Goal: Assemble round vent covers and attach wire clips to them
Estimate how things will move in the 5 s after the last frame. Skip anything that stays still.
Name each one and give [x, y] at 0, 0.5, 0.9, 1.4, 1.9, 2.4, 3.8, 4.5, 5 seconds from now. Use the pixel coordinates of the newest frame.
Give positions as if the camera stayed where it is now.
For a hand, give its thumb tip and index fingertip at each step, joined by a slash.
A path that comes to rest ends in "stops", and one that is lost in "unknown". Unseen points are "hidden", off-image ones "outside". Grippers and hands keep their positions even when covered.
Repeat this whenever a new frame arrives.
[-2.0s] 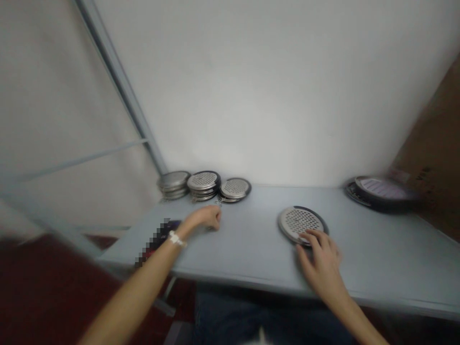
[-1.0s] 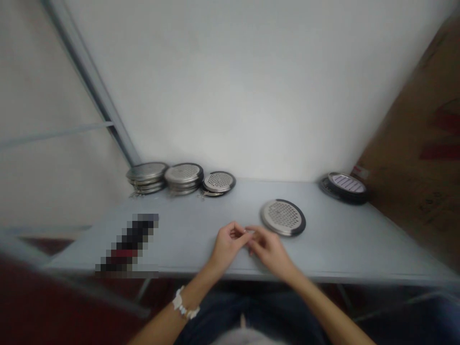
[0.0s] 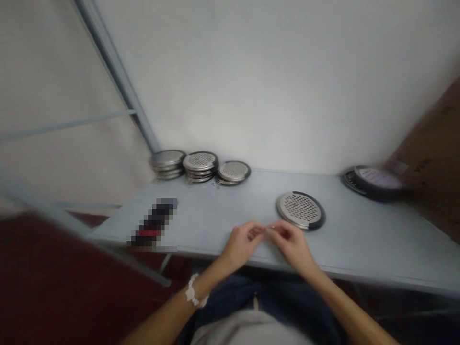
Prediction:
small wire clip with ring: [266, 228] [264, 228] [263, 228] [261, 227] [261, 235] [262, 234] [266, 235] stops
left hand: [265, 233]/[267, 233] [255, 293]/[268, 296] [255, 296]/[264, 304] [258, 221]/[259, 224] [261, 230]/[258, 238] [261, 232]/[260, 239] [264, 242]/[264, 242] [268, 245]/[263, 247] [265, 236]/[265, 241]
right hand: [267, 229]/[268, 234] [273, 223]/[271, 225] [271, 224]/[266, 219] [264, 231]/[267, 236] [262, 237]/[264, 242] [263, 239]/[262, 245] [269, 235]/[268, 248] stops

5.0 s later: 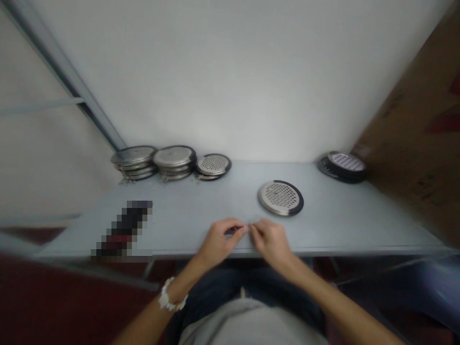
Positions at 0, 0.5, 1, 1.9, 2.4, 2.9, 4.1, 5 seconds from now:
left hand: [246, 228]/[247, 232] [249, 232]/[251, 235] [249, 232]/[251, 239] [246, 234]/[246, 248] [240, 224]/[244, 231] [236, 221]/[241, 225] [237, 220]/[236, 218] [241, 226]/[236, 240]
right hand: [252, 226]/[252, 239] [252, 226]/[252, 238] [252, 227]/[252, 239] [252, 231]/[251, 241] [245, 229]/[249, 241] [245, 231]/[248, 241] [247, 227]/[251, 238] [241, 238]/[242, 237]

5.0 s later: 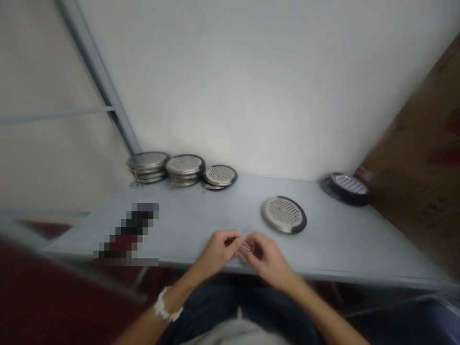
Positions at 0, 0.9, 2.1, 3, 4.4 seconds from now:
assembled metal vent cover with black rim: [284, 214] [283, 214] [250, 233] [247, 230] [244, 224]
small wire clip with ring: [245, 245] hidden hidden [280, 220] [247, 238]
left hand: [245, 239]/[239, 253] [244, 238]/[245, 242] [238, 226]/[231, 214] [238, 237]/[236, 239] [242, 237]/[244, 242]
right hand: [244, 251]/[245, 251] [299, 204]/[296, 213] [286, 221]/[285, 238] [282, 224]/[276, 222] [254, 240]/[245, 243]

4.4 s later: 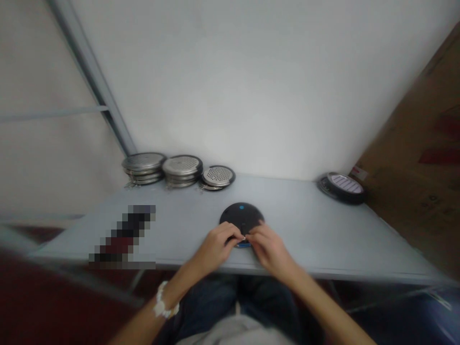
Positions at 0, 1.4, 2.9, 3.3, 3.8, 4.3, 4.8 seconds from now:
assembled metal vent cover with black rim: [241, 224] [242, 225] [221, 175] [217, 173] stops
purple perforated disc: [346, 183] [346, 183] [346, 183] [346, 183] [346, 183] [341, 182] [321, 189]
shallow round metal tray: [346, 185] [346, 185] [346, 185] [346, 185] [346, 185] [341, 183] [320, 190]
black round plastic holder: [345, 193] [345, 193] [345, 193] [345, 193] [345, 193] [340, 190] [322, 199]
left hand: [240, 238]/[242, 243] [246, 240]/[248, 235] [215, 178]/[214, 178] [217, 181]/[219, 180] [205, 214]/[201, 210] [206, 220]/[202, 214] [205, 219]/[202, 216]
right hand: [252, 240]/[243, 243] [255, 240]/[250, 245] [266, 241]/[264, 249] [265, 241]/[263, 249] [338, 207]/[344, 196] [343, 201]/[350, 194] [327, 213]/[333, 205]

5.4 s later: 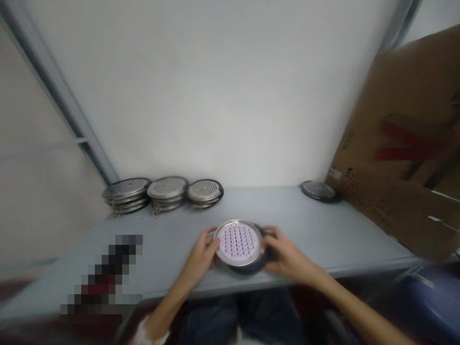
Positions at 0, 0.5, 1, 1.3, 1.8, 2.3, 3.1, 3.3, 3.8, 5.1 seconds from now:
purple perforated disc: [238, 242] [215, 252] [228, 246] [225, 241] [223, 244] [223, 244] [223, 244] [223, 244] [223, 244] [218, 237]
shallow round metal tray: [238, 243] [214, 254] [227, 247] [224, 242] [222, 246] stops
perforated metal lid: hidden [266, 226] [272, 221] [276, 219] [281, 218] [277, 224] [270, 253] [274, 243] [268, 232] [270, 232]
black round plastic holder: [247, 255] [272, 232] [277, 225] [279, 222] [285, 206] stops
left hand: [222, 237]/[219, 231] [202, 237]/[203, 233] [232, 267]/[232, 242] [231, 260]/[231, 239] [231, 259]/[230, 239] [230, 259]/[230, 239] [231, 261]/[229, 239] [231, 263]/[229, 238] [233, 269]/[230, 238] [218, 227]/[212, 216]
right hand: [263, 267]/[264, 253] [286, 245]/[285, 234] [286, 233]/[282, 227] [284, 238]/[277, 233] [283, 235]/[282, 230] [276, 240]/[286, 241] [280, 276]/[276, 276] [283, 266]/[282, 268] [255, 257]/[249, 244] [254, 257]/[250, 247]

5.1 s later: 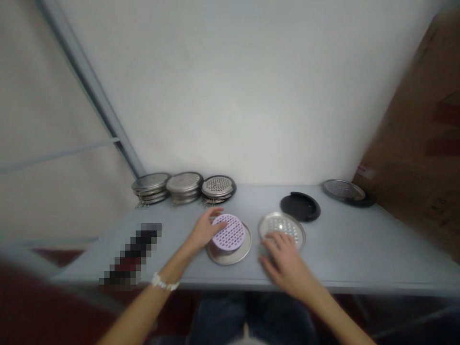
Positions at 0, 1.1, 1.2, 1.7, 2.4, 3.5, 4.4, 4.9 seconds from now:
purple perforated disc: [228, 232] [190, 235] [190, 235] [186, 233] stops
perforated metal lid: [282, 233] [281, 233] [278, 236] [271, 239] [279, 237] stops
left hand: [228, 222]/[223, 211] [228, 242]/[230, 236] [222, 234]/[223, 229] [190, 245]/[191, 231] [230, 241]/[232, 240] [229, 227]/[230, 228] [220, 242]/[224, 241] [219, 241]/[222, 242]
right hand: [264, 256]/[260, 246] [288, 240]/[294, 242] [285, 243]/[290, 245] [277, 252]/[283, 249] [298, 240]/[291, 231] [295, 237]/[293, 234] [294, 238]/[292, 237] [293, 238]/[291, 237]

